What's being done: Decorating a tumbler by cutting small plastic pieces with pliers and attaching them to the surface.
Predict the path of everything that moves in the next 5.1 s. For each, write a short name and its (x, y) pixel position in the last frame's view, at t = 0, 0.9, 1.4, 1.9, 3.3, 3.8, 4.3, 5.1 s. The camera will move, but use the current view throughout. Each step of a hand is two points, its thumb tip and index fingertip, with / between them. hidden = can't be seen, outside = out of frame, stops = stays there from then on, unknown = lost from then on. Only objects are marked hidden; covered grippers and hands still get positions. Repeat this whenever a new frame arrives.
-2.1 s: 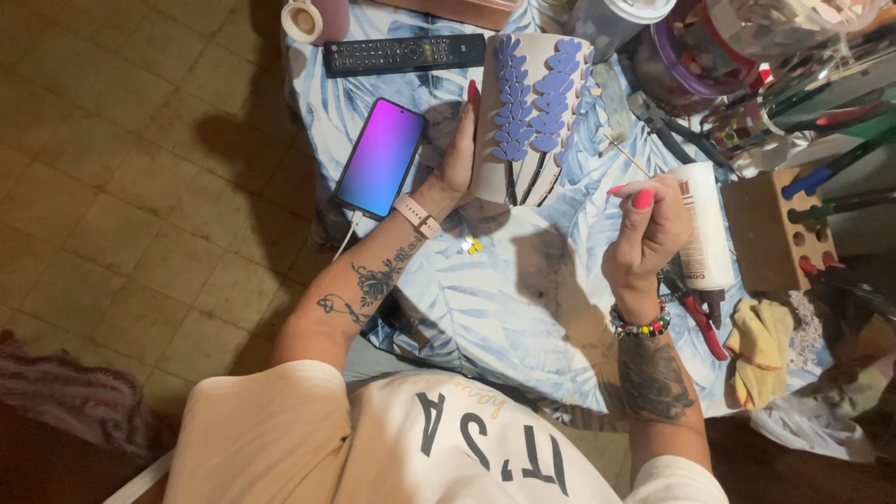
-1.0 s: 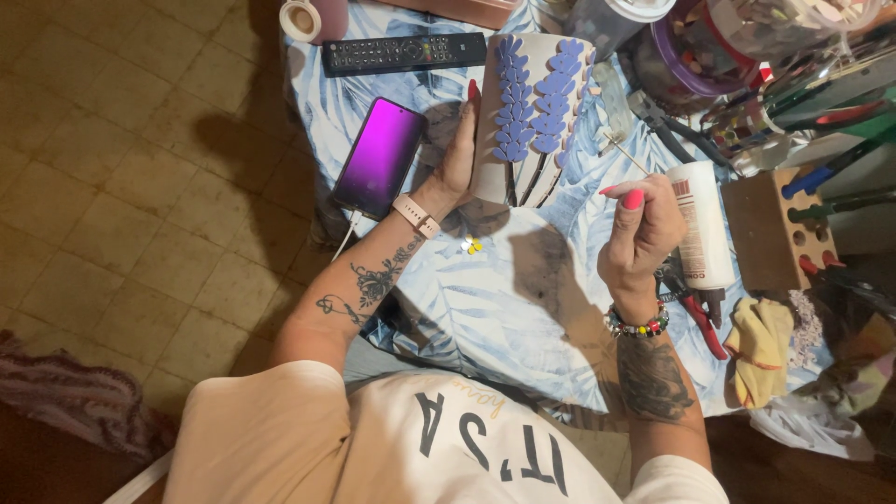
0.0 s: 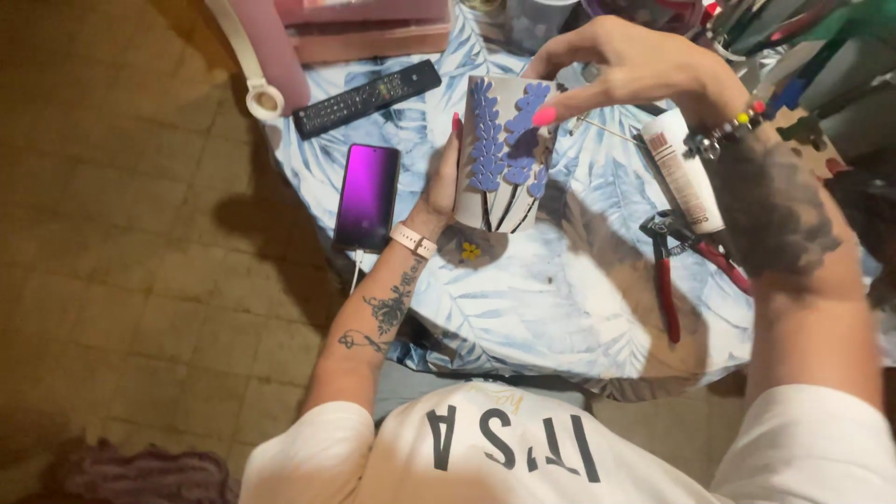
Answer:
tumbler with purple flower mosaic: (504, 154) (487, 107) (467, 75) (466, 85) stops
red-handled cutting pliers: (676, 252) (676, 252) (676, 252) (676, 252) (676, 252) (676, 252) (676, 252) (700, 263)
dark green tile piece: hidden hidden hidden hidden hidden hidden (557, 307) (561, 333)
left hand: (457, 121)/(500, 118) (334, 134)/(365, 89) (325, 138)/(362, 98) (337, 135)/(367, 100) (480, 234)/(498, 213) (515, 280)/(530, 265) (565, 327)/(567, 298) (574, 334)/(570, 328)
right hand: (536, 119)/(528, 93) (505, 117)/(510, 91) (489, 94)/(502, 61) (486, 127)/(491, 89) unknown

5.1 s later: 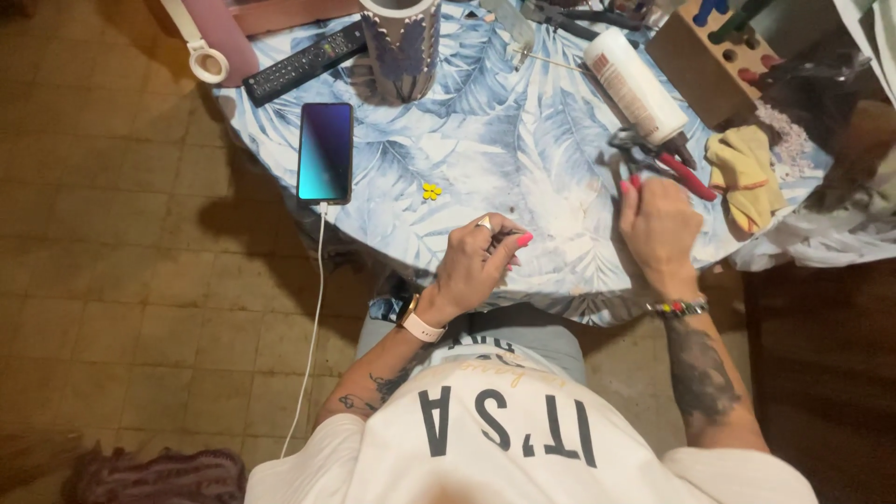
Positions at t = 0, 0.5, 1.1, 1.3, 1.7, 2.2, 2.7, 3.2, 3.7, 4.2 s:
red-handled cutting pliers: (644, 164) (641, 152) (613, 122) (599, 73) (566, 102) (558, 116) stops
dark green tile piece: (512, 241) (528, 210) (517, 146) (513, 127) (507, 92) (511, 96) stops
left hand: (523, 238)/(521, 236) (533, 215)/(538, 208) (533, 128)/(532, 130) (524, 92)/(525, 86) (503, 84)/(505, 80) (507, 88)/(510, 79) stops
right hand: (625, 187)/(644, 201) (660, 180)/(664, 197) (595, 150)/(599, 136) (587, 105)/(588, 102) (580, 134)/(578, 106) (582, 146)/(577, 117) (579, 150)/(575, 119) stops

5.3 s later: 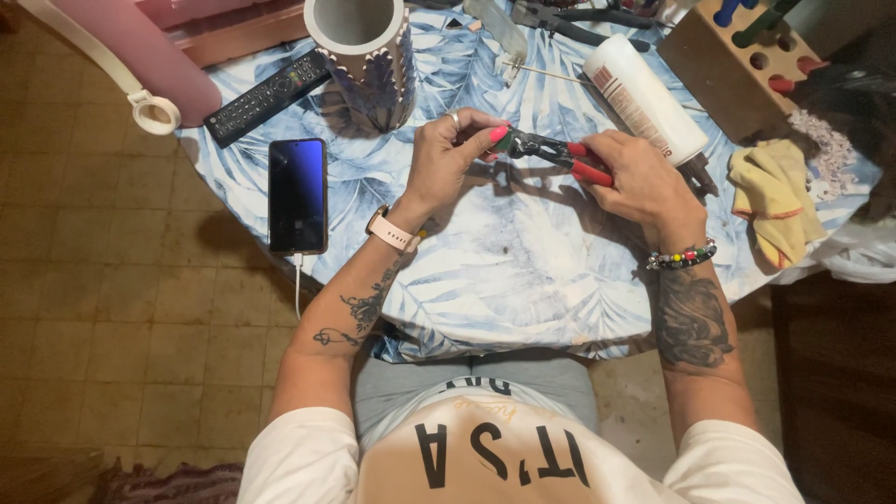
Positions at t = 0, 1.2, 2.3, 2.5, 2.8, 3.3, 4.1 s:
left hand: (501, 131)/(503, 122) (502, 130)/(503, 122) (503, 133)/(504, 124) (503, 135)/(504, 126) (504, 136)/(505, 126) (491, 117)/(510, 112) (481, 116)/(524, 116)

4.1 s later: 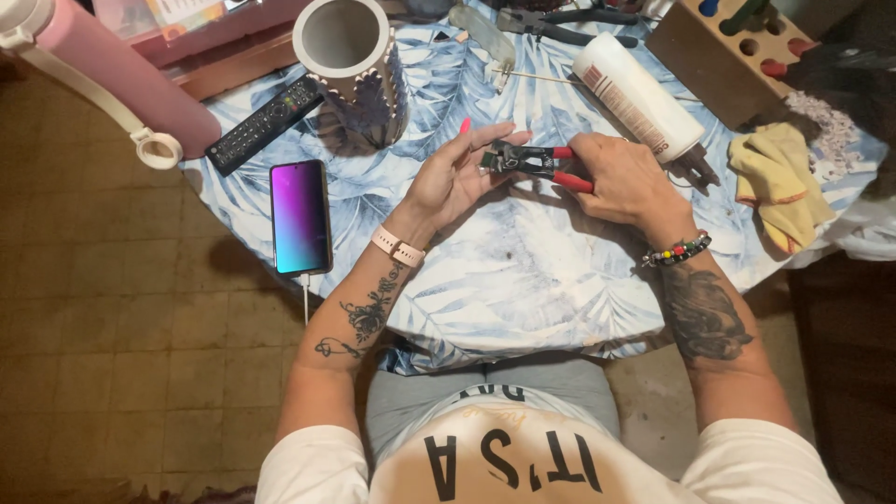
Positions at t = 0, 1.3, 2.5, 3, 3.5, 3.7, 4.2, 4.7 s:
red-handled cutting pliers: (539, 161) (537, 154) (525, 160) (528, 152) (551, 128) (557, 121) (552, 165) (530, 164)
left hand: (470, 128)/(512, 125) (485, 135)/(510, 116) (473, 131)/(504, 122) (470, 127)/(500, 120) (471, 133)/(503, 118) (482, 165)/(506, 117) (499, 170)/(516, 125) (517, 168)/(532, 138)
right hand: (569, 190)/(574, 157) (565, 184)/(566, 143) (552, 178)/(565, 152) (553, 182)/(557, 140) (565, 164)/(576, 118) (568, 161)/(577, 115) (520, 183)/(538, 152) (530, 179)/(540, 159)

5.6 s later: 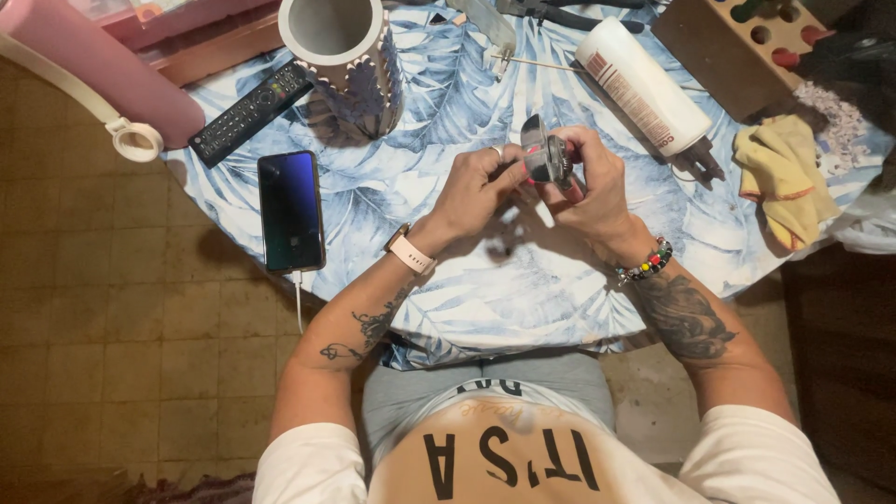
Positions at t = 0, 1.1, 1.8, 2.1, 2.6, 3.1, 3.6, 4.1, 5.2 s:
left hand: (532, 164)/(531, 180) (487, 129)/(485, 153) (492, 132)/(490, 153) (492, 134)/(490, 153) (494, 136)/(490, 157) (491, 138)/(489, 155) (493, 138)/(487, 156) stops
right hand: (529, 168)/(554, 145) (566, 181)/(559, 144) (570, 180)/(565, 146) (566, 180)/(561, 143) stops

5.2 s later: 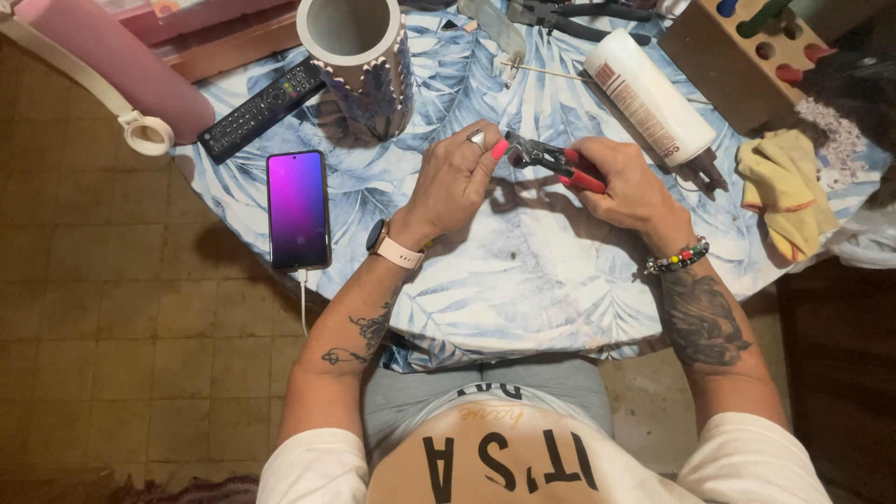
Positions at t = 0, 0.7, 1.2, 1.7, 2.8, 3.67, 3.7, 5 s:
red-handled cutting pliers: (554, 160) (601, 132) (605, 123) (606, 114) (625, 98) (577, 133) (576, 133) (565, 156)
dark green tile piece: hidden hidden hidden (530, 161) hidden (537, 167) (536, 168) (523, 134)
small green tile sliver: (508, 146) (536, 153) (531, 154) hidden (506, 240) stops
left hand: (501, 142)/(494, 164) (535, 160)/(541, 178) (523, 160)/(529, 175) (488, 228)/(485, 230) (530, 146)/(527, 151) (535, 151)/(538, 171) (534, 151)/(538, 170) (513, 127)/(508, 146)
right hand: (569, 186)/(567, 158) (551, 180)/(557, 152) (569, 162)/(569, 135) (572, 161)/(570, 146) (590, 145)/(587, 127) (539, 184)/(554, 148) (539, 185)/(554, 149) (589, 187)/(583, 153)

